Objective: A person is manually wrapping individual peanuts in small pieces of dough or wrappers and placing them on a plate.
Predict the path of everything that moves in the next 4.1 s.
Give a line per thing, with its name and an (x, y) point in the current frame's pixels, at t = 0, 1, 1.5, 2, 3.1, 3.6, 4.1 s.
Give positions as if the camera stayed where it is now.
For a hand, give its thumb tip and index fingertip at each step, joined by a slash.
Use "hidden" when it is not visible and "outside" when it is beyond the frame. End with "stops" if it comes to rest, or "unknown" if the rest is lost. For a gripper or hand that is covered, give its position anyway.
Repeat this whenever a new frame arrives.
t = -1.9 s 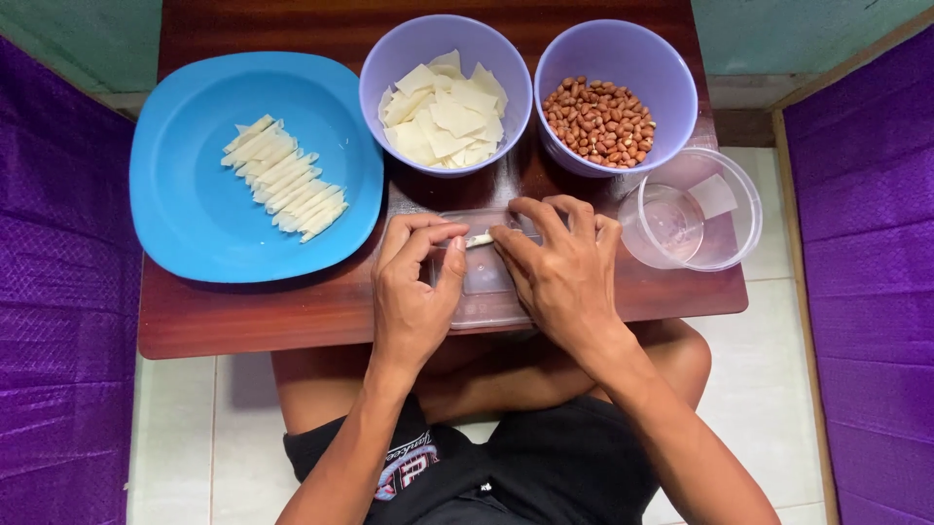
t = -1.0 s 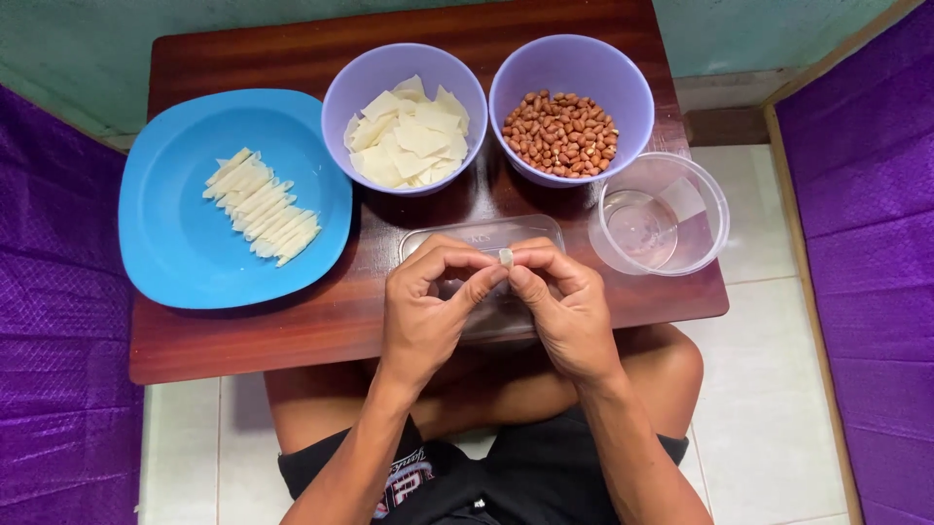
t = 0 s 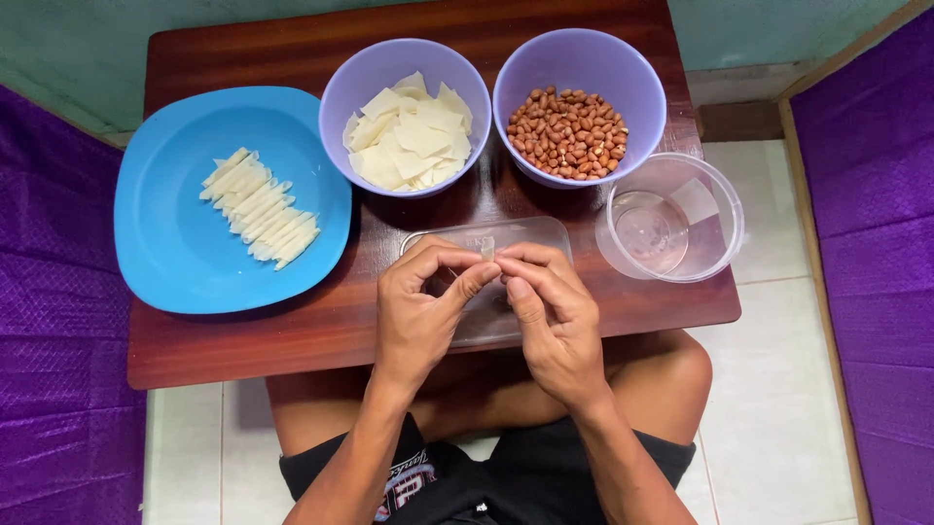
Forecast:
rolled white wrapper: (489, 254) (487, 269) (490, 278) (500, 275) (525, 282) (542, 274) (528, 273)
left hand: (503, 268)/(491, 263) (505, 288)/(504, 265) (487, 269)/(486, 261) (506, 291)/(505, 264) (504, 276)/(511, 278) (537, 292)/(538, 289) (544, 281)/(549, 265)
right hand: (514, 278)/(492, 254) (503, 284)/(486, 284) (501, 287)/(485, 289) (516, 287)/(496, 295) (530, 282)/(504, 278) (541, 278)/(513, 277) (531, 283)/(512, 293)

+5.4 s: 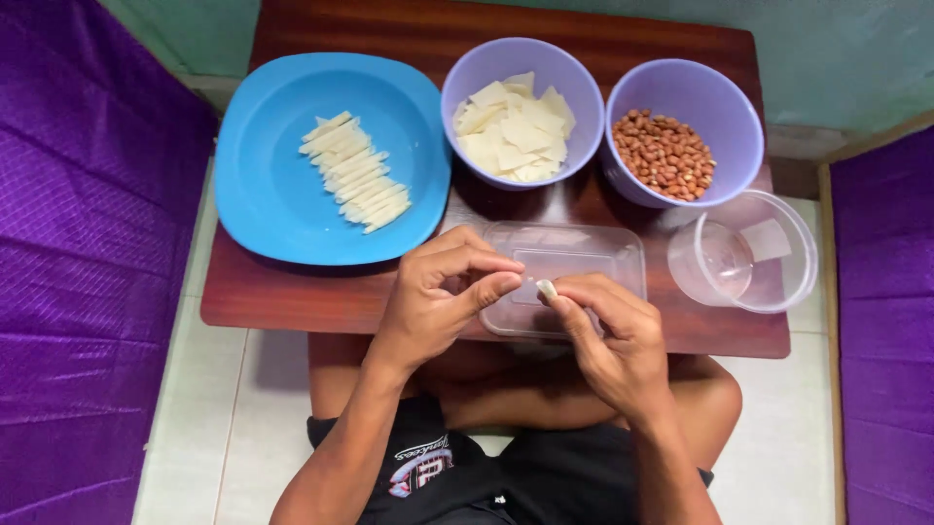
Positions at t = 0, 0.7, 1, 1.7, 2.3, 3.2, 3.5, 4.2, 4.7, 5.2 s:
rolled white wrapper: (547, 290) (263, 111) (268, 119) (274, 115) (281, 118) (295, 123) stops
flat square white wrapper: hidden hidden hidden hidden hidden (506, 90) (519, 89) (535, 100) (518, 102) (520, 108)
left hand: (523, 280)/(523, 267) (269, 123)/(264, 104) (264, 120)/(259, 118) (269, 116)/(272, 116) (306, 123)/(308, 117) (511, 90)/(514, 39) (507, 89)/(513, 15) (515, 98)/(518, 26) (511, 97)/(511, 22) (507, 104)/(503, 14)
right hand: (554, 294)/(541, 297) (307, 96)/(319, 97) (304, 108)/(310, 111) (298, 98)/(313, 107) (435, 75)/(421, 52) (536, 105)/(520, 76) (546, 95)/(540, 69) (548, 87)/(565, 36) (537, 95)/(547, 56) (551, 86)/(556, 66)

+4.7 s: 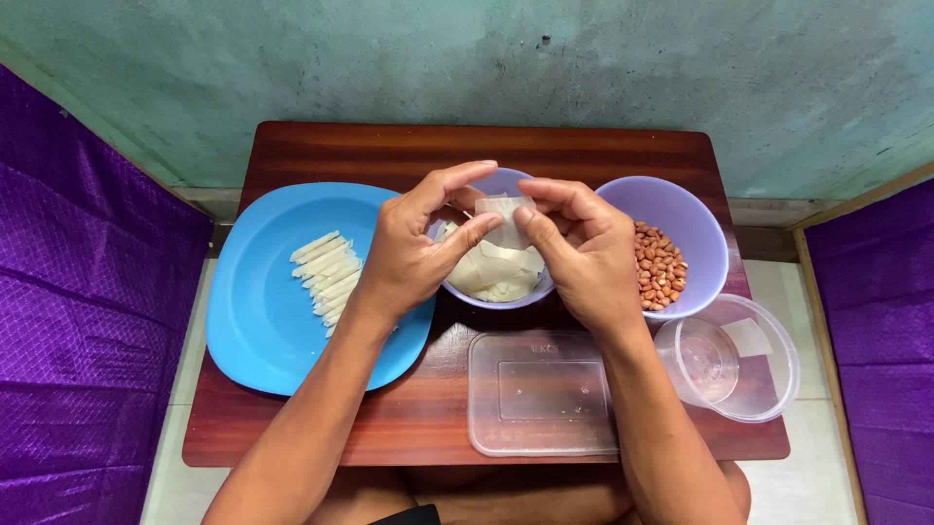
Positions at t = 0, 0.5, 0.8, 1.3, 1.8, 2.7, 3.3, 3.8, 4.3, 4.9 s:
left hand: (498, 219)/(493, 165) (494, 223)/(487, 158) (493, 225)/(486, 159) (497, 231)/(486, 153) (499, 242)/(489, 155) (496, 226)/(499, 221) (498, 228)/(501, 227) (500, 227)/(496, 229) (499, 238)/(496, 234) (498, 229)/(495, 234)
right hand: (519, 214)/(524, 185) (529, 208)/(532, 192) (546, 197)/(537, 177) (528, 210)/(533, 185) (518, 214)/(527, 181) (517, 224)/(525, 186) (513, 227)/(517, 190) (517, 214)/(507, 188) (514, 216)/(506, 190) (513, 221)/(505, 190)

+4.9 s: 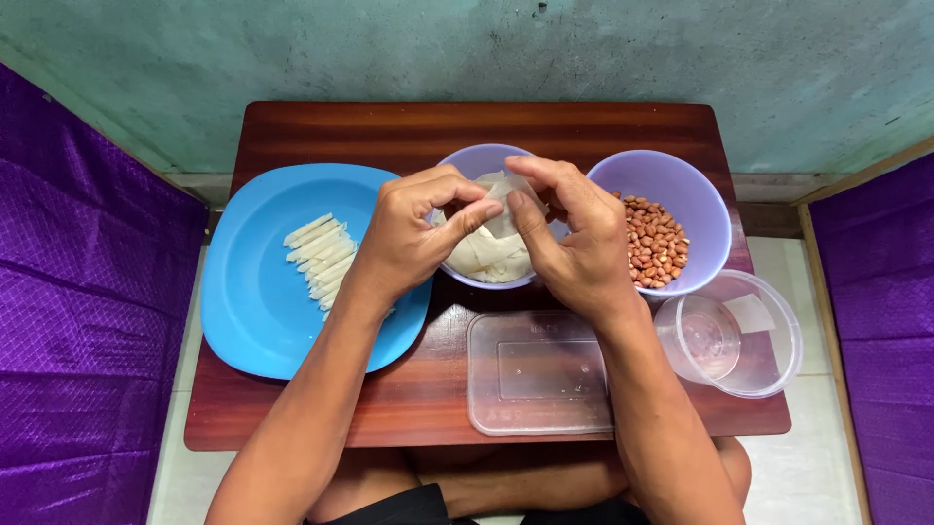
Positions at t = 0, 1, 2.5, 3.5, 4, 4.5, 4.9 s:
flat square white wrapper: (501, 204) (504, 208) (512, 268) (525, 337) (534, 331) (543, 326) (544, 343)
left hand: (497, 201)/(495, 206) (496, 201)/(494, 149) (512, 278)/(512, 265) (513, 349)/(517, 334) (504, 346)/(520, 344) (497, 319)/(513, 309) (521, 333)/(533, 317)
right hand: (513, 191)/(504, 158) (513, 203)/(513, 172) (531, 275)/(528, 269) (548, 352)/(544, 340) (558, 348)/(553, 344) (573, 333)/(560, 328) (570, 358)/(559, 348)

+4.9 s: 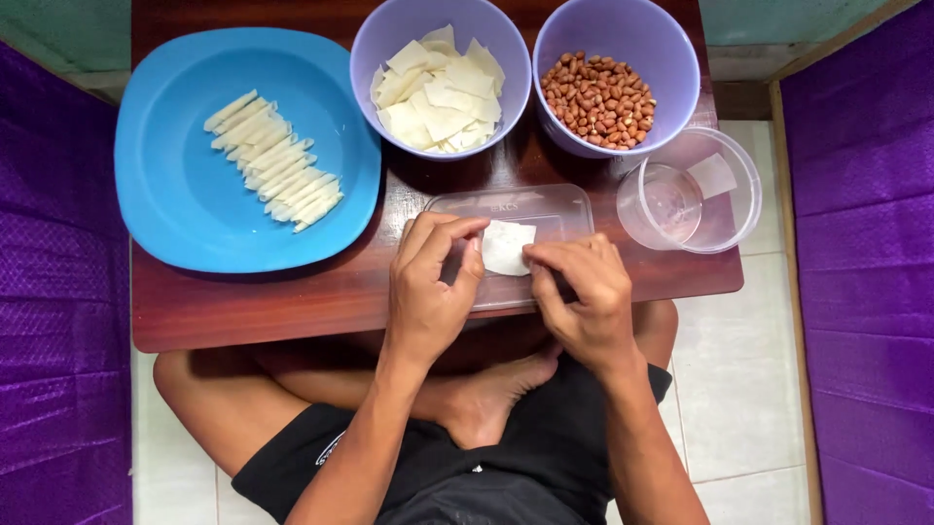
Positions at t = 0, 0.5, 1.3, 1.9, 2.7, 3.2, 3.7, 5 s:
left hand: (478, 239)/(490, 219) (501, 253)/(497, 245) (520, 229)/(515, 216) (551, 62)/outside (554, 67)/(543, 18) (559, 68)/(544, 21) (556, 69)/(542, 25) (555, 62)/(539, 17)
right hand: (534, 260)/(521, 251) (523, 261)/(524, 256) (565, 248)/(559, 241) (579, 123)/(562, 89) (592, 121)/(573, 76) (659, 48)/(643, 48) (623, 119)/(620, 100) (620, 60)/(612, 59)

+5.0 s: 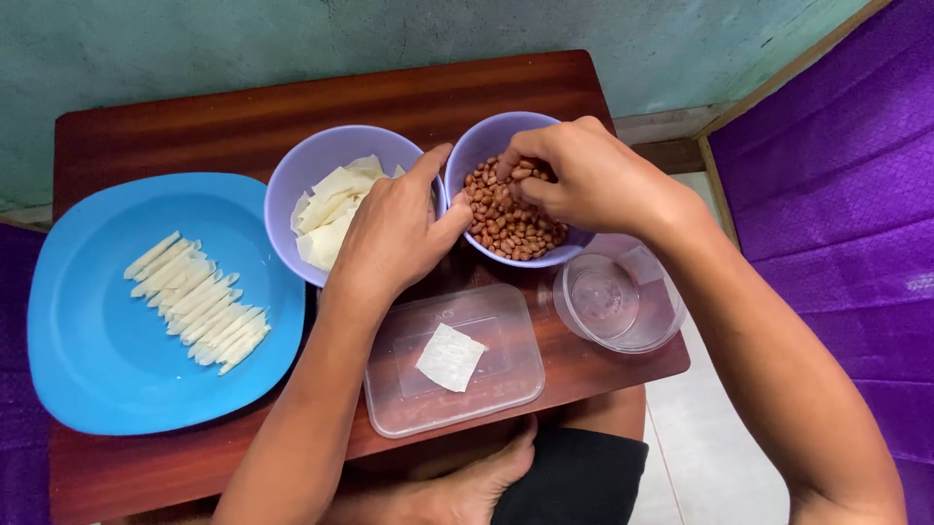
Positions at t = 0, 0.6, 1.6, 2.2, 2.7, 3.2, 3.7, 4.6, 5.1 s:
flat square white wrapper: (451, 357) (451, 357) (451, 357) (451, 357) (451, 357) (451, 357) (451, 357) (452, 339) (446, 334)
left hand: (460, 198)/(447, 157) (463, 200)/(450, 162) (464, 204)/(454, 164) (463, 203)/(455, 169) (466, 205)/(458, 169) (465, 206)/(456, 173) (464, 207)/(455, 170) (435, 374)/(438, 362) (433, 368)/(433, 365)
right hand: (519, 190)/(513, 187) (548, 190)/(567, 209) (531, 187)/(539, 190) (526, 194)/(519, 183) (532, 193)/(537, 191) (534, 200)/(549, 196) (529, 201)/(547, 194) (466, 359)/(458, 359) (448, 359)/(446, 355)

